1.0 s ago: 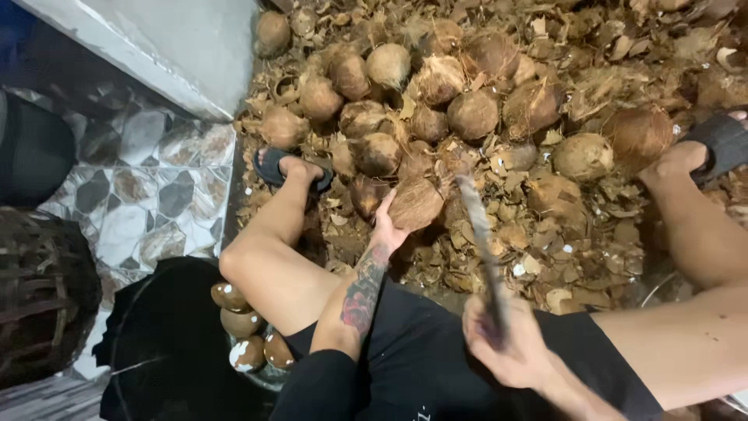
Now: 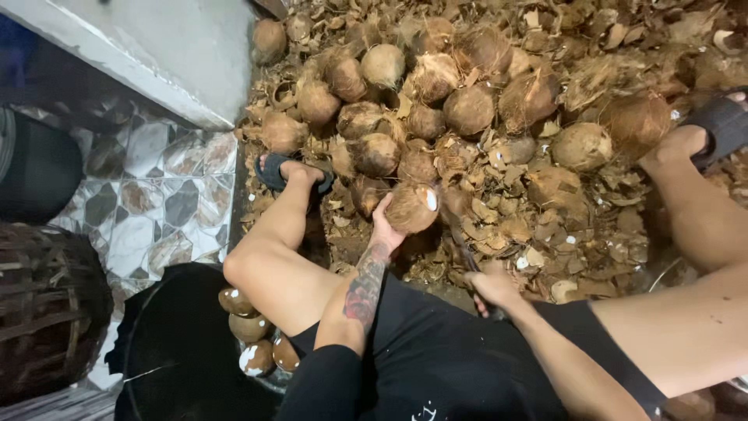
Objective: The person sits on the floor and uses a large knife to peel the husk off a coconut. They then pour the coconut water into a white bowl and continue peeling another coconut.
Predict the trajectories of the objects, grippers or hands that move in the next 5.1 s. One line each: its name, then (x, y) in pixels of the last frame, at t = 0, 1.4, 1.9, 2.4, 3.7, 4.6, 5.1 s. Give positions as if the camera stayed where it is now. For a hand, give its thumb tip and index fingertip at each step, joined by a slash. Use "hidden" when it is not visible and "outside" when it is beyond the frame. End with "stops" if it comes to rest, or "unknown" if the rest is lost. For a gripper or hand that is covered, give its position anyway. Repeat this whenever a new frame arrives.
large dark knife: (470, 262) (469, 241) (479, 261) (468, 274) (474, 230) (453, 258) (503, 309)
right hand: (464, 289)/(473, 299) (475, 300)/(484, 304) (472, 297)/(476, 301) (458, 290)/(469, 308) (478, 289)/(484, 292) (456, 295)/(467, 300) (468, 294)/(474, 292)

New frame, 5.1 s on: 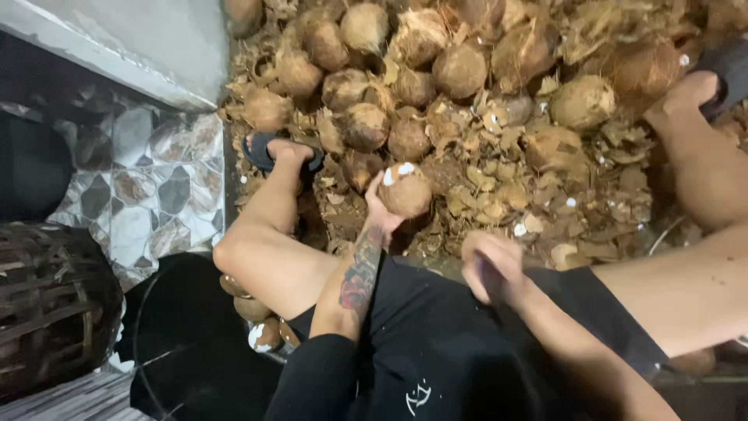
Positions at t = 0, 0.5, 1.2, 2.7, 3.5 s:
large dark knife: (497, 287) (568, 304) (448, 232) (448, 232) (563, 241)
right hand: (461, 273)/(468, 271) (466, 278)/(467, 283) (450, 272)/(457, 269) (445, 294)/(449, 299) (512, 257)/(517, 265)

